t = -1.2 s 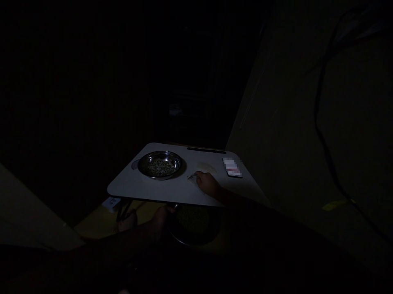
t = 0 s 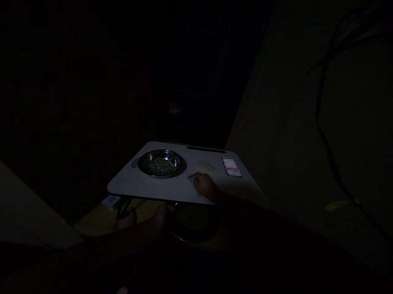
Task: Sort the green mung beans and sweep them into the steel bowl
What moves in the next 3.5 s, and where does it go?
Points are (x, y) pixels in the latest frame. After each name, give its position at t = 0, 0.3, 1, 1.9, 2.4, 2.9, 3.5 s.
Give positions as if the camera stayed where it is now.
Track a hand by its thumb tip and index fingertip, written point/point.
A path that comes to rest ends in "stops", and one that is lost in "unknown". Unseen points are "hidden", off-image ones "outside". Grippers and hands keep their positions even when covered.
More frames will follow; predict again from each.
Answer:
small clear plastic scraper: (193, 180) (191, 179) (190, 178) (188, 175) (189, 171) (192, 164) (200, 170)
left hand: (176, 209)/(177, 209) (176, 208)/(177, 209) (175, 207)/(177, 211) (176, 209)/(176, 210) (174, 209)/(176, 210) (173, 208)/(175, 209) (168, 208)/(163, 210)
right hand: (196, 179)/(193, 177) (193, 179)/(191, 177) (194, 178)/(191, 176) (190, 174)/(188, 174) (189, 169)/(190, 170) (195, 161)/(194, 161) (204, 169)/(201, 169)

